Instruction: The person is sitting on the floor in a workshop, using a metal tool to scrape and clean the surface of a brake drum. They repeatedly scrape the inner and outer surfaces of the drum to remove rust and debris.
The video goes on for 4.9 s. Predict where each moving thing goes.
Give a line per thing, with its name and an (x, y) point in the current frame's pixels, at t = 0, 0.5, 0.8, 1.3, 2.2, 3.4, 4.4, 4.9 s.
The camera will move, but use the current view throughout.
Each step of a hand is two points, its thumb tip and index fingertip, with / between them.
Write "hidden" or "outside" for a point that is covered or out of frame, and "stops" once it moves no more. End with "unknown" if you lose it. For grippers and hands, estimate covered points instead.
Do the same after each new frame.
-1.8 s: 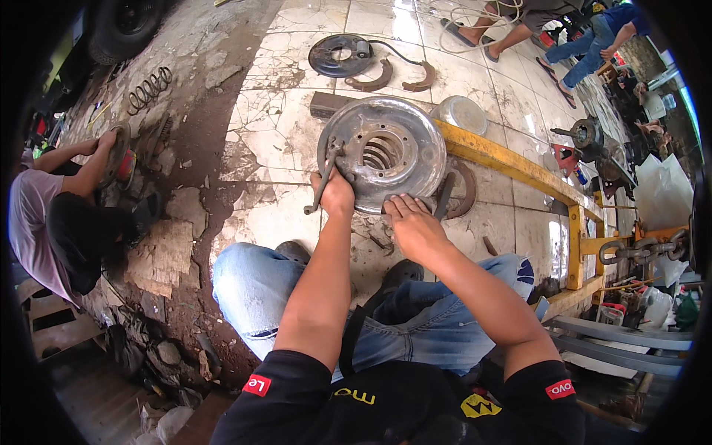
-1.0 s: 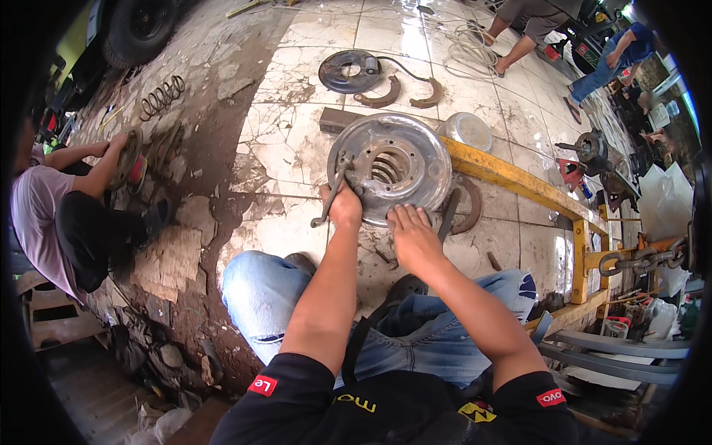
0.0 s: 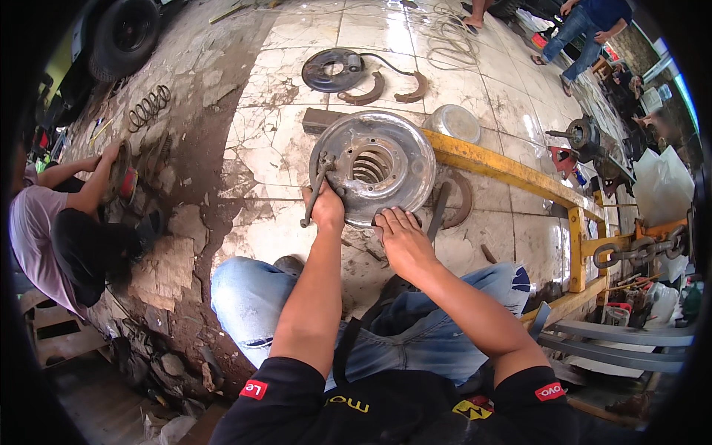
brown sandpaper disc: (394, 224) (395, 215) (398, 217) (405, 211) (407, 212) (409, 209) (411, 209) (415, 211)
left hand: (322, 177)/(320, 188) (324, 176)/(323, 188) (324, 177)/(321, 190) (324, 174)/(324, 190) (329, 172)/(328, 186) (329, 170)/(335, 172) stops
right hand: (381, 229)/(383, 216) (379, 229)/(383, 211) (382, 227)/(388, 209) (387, 223)/(395, 206) (396, 224)/(398, 201) (410, 224)/(401, 208) (404, 225)/(394, 209) (408, 238)/(397, 210)

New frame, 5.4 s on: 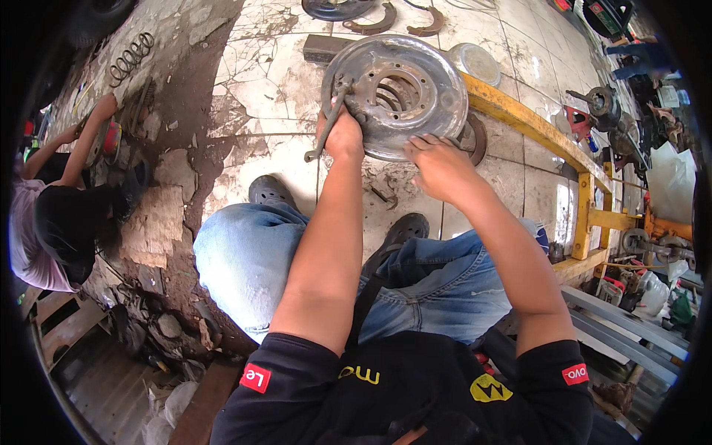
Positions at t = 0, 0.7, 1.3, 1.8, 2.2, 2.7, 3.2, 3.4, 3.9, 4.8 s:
round metal brake backing plate: (395, 97) (394, 97) (394, 96) (399, 96) (397, 96) (399, 96) (396, 94) (403, 94) (373, 90) (376, 84)
brown sandpaper disc: (429, 148) (425, 152) (417, 157) (421, 149) (429, 148) (427, 152) (461, 138) (493, 132) (430, 172) (403, 172)
wire brush with dark handle: (463, 137) (463, 137) (463, 137) (463, 137) (463, 137) (463, 137) (463, 137) (463, 137) (463, 137) (461, 119)
left hand: (336, 99)/(337, 104) (334, 100)/(340, 106) (337, 99)/(340, 104) (340, 97)/(343, 106) (339, 99)/(340, 106) (341, 97)/(342, 107) (340, 95)/(345, 99) (348, 93)/(356, 93) (315, 106)/(327, 98) (321, 110)/(326, 104)
right hand: (417, 178)/(408, 149) (408, 178)/(402, 145) (416, 175)/(407, 137) (422, 167)/(409, 147) (427, 159)/(415, 146) (425, 162)/(413, 145) (459, 148)/(459, 131) (484, 131)/(485, 123) (424, 173)/(425, 172) (458, 135)/(457, 140)

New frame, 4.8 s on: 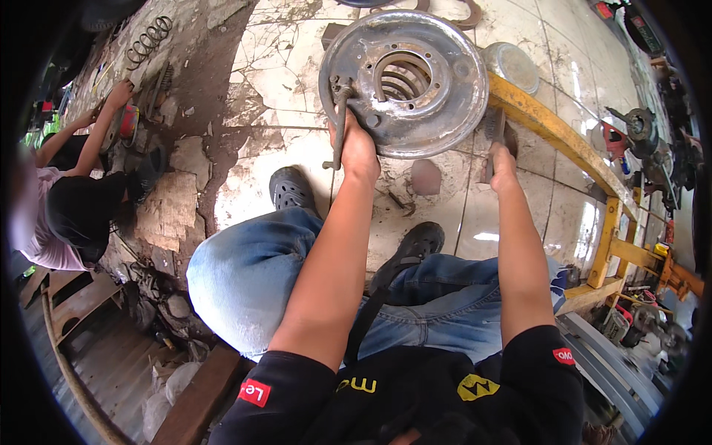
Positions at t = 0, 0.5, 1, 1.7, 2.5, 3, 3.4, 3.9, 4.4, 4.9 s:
round metal brake backing plate: (404, 82) (401, 81) (417, 77) (415, 79) (414, 79) (412, 79) (404, 83) (403, 88) (407, 85) (409, 80)
brown sandpaper disc: (425, 177) (425, 177) (425, 177) (425, 177) (425, 177) (425, 177) (425, 177) (428, 178) (469, 156) (452, 153)
wire brush with dark handle: (493, 139) (414, 164) (525, 129) (505, 126) (457, 132) (520, 97) (472, 146) (465, 179) stops
left hand: (340, 108)/(348, 100) (347, 104)/(354, 95) (370, 96)/(365, 91) (354, 92)/(367, 90) (354, 92)/(364, 89) (355, 91)/(361, 88) (347, 97)/(350, 91) (338, 99)/(347, 98) (343, 95)/(349, 91) (356, 101)/(358, 100)
right hand: (490, 145)/(488, 150) (464, 175)/(461, 135) (525, 142)/(529, 108) (511, 150)/(507, 115) (504, 142)/(482, 114) (542, 129)/(534, 94) (478, 165)/(487, 138) (439, 179)/(441, 154) (469, 156)/(472, 144) (462, 151)/(443, 127)

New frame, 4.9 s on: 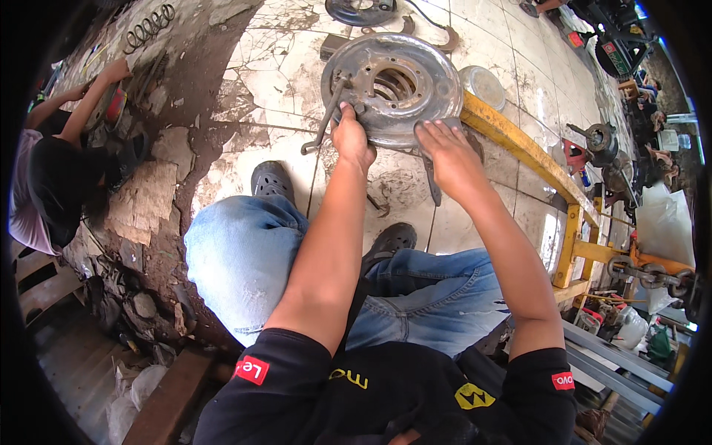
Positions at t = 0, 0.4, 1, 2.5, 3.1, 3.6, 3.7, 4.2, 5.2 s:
brown sandpaper disc: (438, 133) (427, 138) (419, 138) (404, 157) (411, 156) (404, 155) (404, 156) (408, 155) (419, 147)
left hand: (345, 103)/(344, 104) (349, 100)/(344, 100) (349, 96)/(346, 94) (353, 102)/(356, 109) stops
right hand: (437, 147)/(422, 126) (424, 154)/(416, 132) (414, 153)/(407, 132) (390, 173)/(394, 151) (386, 168)/(390, 151) (387, 173)/(392, 147) (391, 174)/(396, 145) (407, 171)/(400, 150) (411, 184)/(410, 145)

